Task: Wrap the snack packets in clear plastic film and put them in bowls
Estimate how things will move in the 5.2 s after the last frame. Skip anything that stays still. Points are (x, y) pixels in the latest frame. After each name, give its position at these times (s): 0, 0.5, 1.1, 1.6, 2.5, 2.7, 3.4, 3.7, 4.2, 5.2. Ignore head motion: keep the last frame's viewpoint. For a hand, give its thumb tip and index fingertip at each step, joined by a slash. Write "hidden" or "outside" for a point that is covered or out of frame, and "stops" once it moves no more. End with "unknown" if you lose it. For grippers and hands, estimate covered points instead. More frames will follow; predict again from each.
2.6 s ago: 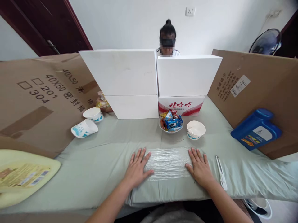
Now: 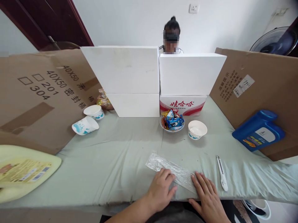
clear plastic film: (171, 171) (173, 168) (166, 165) (171, 164) (171, 166) (170, 166) (172, 166) (173, 166) (175, 173) (175, 170)
left hand: (175, 185)/(175, 176) (174, 197)/(181, 192) (168, 180)/(171, 177) (165, 163)/(167, 160) (165, 163)/(169, 156) (165, 163)/(169, 156) (165, 164)/(169, 155) (166, 164)/(170, 156) (172, 174)/(174, 165) (171, 174)/(174, 166)
right hand: (192, 196)/(192, 177) (194, 187)/(187, 188) (166, 154)/(164, 152) (176, 162)/(172, 151) (179, 170)/(176, 159) (176, 171)/(173, 156) (180, 174)/(175, 168) (182, 169)/(178, 162) (179, 199)/(172, 193) (179, 181)/(175, 184)

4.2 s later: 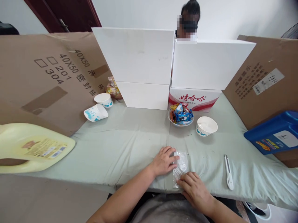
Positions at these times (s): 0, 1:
right hand: (183, 190)/(176, 184) (185, 174)/(181, 176)

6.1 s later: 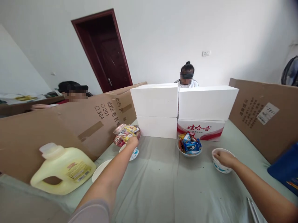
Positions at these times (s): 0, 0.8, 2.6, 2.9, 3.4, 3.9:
white paper bowl with blue pattern: (130, 152) (181, 190) (223, 163) stops
clear bowl of colorful snack packets: (189, 145) (189, 145) (236, 136) stops
pink translucent plastic bowl: (127, 141) (127, 141) (128, 139) (132, 146) (148, 158) (150, 158)
bunch of film-wrapped snack packets: (127, 133) (127, 133) (125, 133) (130, 140) (145, 153) (149, 151)
left hand: (140, 139)/(137, 137) (178, 201)/(185, 201) (134, 143)/(131, 141) (140, 154)/(139, 148) (141, 171)/(141, 165) (137, 153)/(139, 158)

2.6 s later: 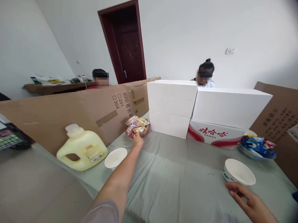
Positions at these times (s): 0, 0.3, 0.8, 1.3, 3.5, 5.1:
pink translucent plastic bowl: (139, 131) (143, 139) (159, 154) (159, 153) (137, 128) (193, 150)
bunch of film-wrapped snack packets: (137, 125) (141, 133) (157, 148) (159, 146) (145, 147) (141, 149)
left hand: (144, 136)/(141, 134) (149, 148)/(149, 142) (150, 165)/(151, 159) (146, 146)/(148, 151) (139, 134)/(136, 126) (161, 145)/(159, 138)
right hand: (230, 192)/(226, 187) (216, 194)/(212, 192) (160, 153)/(167, 132) (172, 146)/(179, 143) (153, 142)/(160, 137) (146, 154)/(150, 143)

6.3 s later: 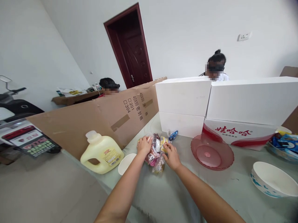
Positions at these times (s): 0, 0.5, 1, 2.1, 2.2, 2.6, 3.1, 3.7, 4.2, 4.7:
bunch of film-wrapped snack packets: (156, 153) (157, 152) (153, 148) (156, 149) stops
blue cookie packets: (173, 136) (173, 135) (174, 137) (218, 199) (218, 200) (220, 202) (218, 200) (217, 197) (216, 198) (218, 200)
clear plastic film: (173, 136) (173, 135) (174, 137) (219, 200) (218, 200) (220, 201) (218, 198) (238, 211) (216, 215) (216, 219)
white utility knife: hidden hidden hidden outside outside (236, 206) outside stops
left hand: (151, 138)/(148, 138) (151, 139)/(146, 135) (171, 161)/(171, 150) (206, 210)/(210, 205) (210, 213)/(211, 205) (206, 202)/(212, 200) (207, 195)/(208, 193) (205, 202)/(209, 191) (199, 199)/(206, 187) (214, 209)/(218, 188)
right hand: (165, 155)/(164, 145) (175, 146)/(172, 137) (170, 138)/(171, 135) outside outside (244, 213)/(231, 203) outside/(237, 205) outside/(260, 221) (239, 218)/(234, 205) (228, 204)/(224, 186)

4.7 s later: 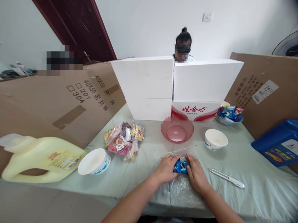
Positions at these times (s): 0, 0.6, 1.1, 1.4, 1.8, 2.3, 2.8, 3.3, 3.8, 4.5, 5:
blue cookie packets: (181, 166) (173, 129) stops
clear plastic film: (178, 180) (173, 176) (174, 175) (176, 173) (176, 174) (173, 167) (175, 165) (174, 165) (173, 167) (176, 172) (179, 169)
left hand: (178, 173)/(181, 157) (184, 154)/(187, 151) (150, 164)/(151, 157) (152, 201)/(157, 197) (153, 172)/(154, 175) (153, 155)/(155, 153) (174, 165)/(175, 159) (176, 173)/(176, 156) (150, 182)/(156, 182) (156, 159)/(157, 159) (160, 154)/(159, 154)
right hand: (188, 166)/(186, 155) (185, 168)/(183, 159) (196, 174)/(197, 163) (200, 209)/(195, 199) (201, 181)/(199, 183) (193, 157)/(193, 157) (191, 155)/(192, 156) (179, 170)/(178, 155) (200, 186)/(195, 183) (198, 169)/(198, 170) (200, 170)/(201, 172)

